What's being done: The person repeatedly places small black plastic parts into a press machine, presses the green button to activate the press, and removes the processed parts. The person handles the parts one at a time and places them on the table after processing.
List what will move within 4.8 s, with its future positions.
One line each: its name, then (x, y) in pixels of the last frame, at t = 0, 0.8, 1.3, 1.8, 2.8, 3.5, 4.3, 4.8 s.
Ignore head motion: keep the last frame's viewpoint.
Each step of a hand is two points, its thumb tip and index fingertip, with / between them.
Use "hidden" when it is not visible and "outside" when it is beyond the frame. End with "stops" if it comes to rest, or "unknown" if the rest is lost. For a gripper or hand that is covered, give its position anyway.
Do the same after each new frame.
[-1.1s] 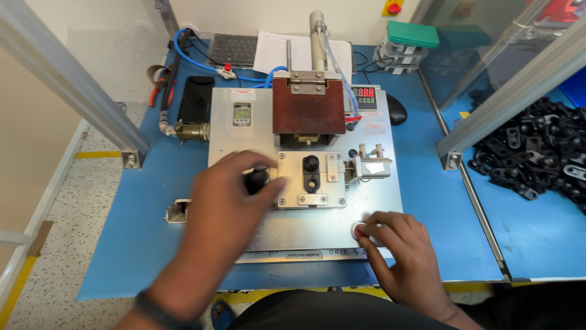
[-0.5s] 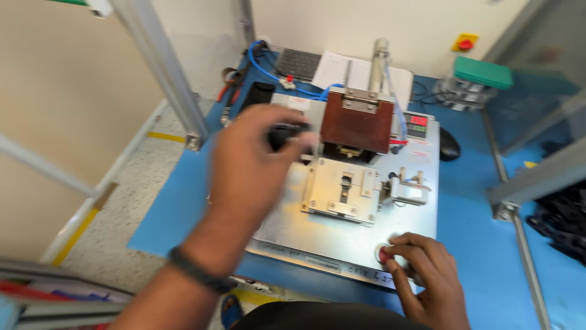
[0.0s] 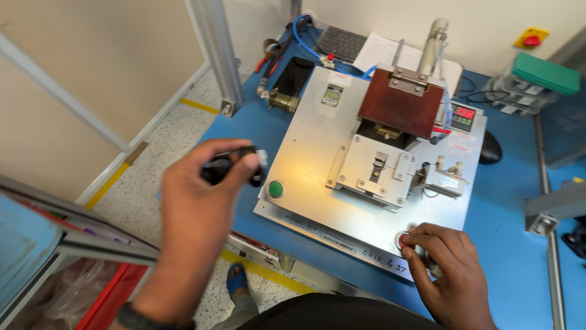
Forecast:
black plastic part with round knob: (249, 165) (361, 173) (392, 168) (386, 167) (380, 166) stops
black plastic part with round knob: (217, 170) (215, 135) hidden hidden hidden hidden hidden hidden
left hand: (256, 161)/(249, 147) (248, 134)/(253, 122) unknown
right hand: (407, 249)/(408, 238) (366, 185)/(368, 161) (397, 173)/(397, 151) (392, 172)/(393, 148) (413, 257)/(426, 241) (443, 260)/(442, 264) (420, 192)/(440, 170) (382, 161)/(388, 161)

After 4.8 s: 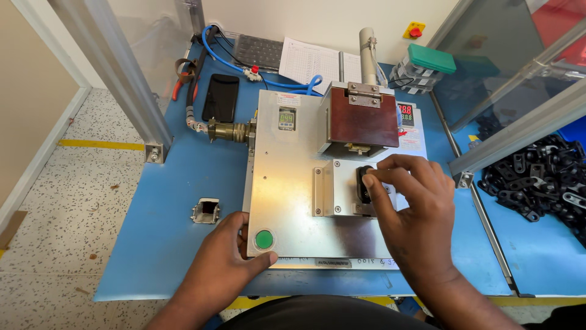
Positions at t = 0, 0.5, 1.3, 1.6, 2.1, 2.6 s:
left hand: (279, 253)/(260, 223) (280, 255)/(260, 226) (270, 237)/(262, 232) (266, 237)/(259, 235) (295, 209)/(276, 180) (367, 183)/(358, 166)
right hand: (368, 179)/(374, 178) (369, 171)/(379, 181) (427, 220)/(440, 211) (420, 240)/(419, 244) (410, 250)/(420, 225) (396, 257)/(394, 241)

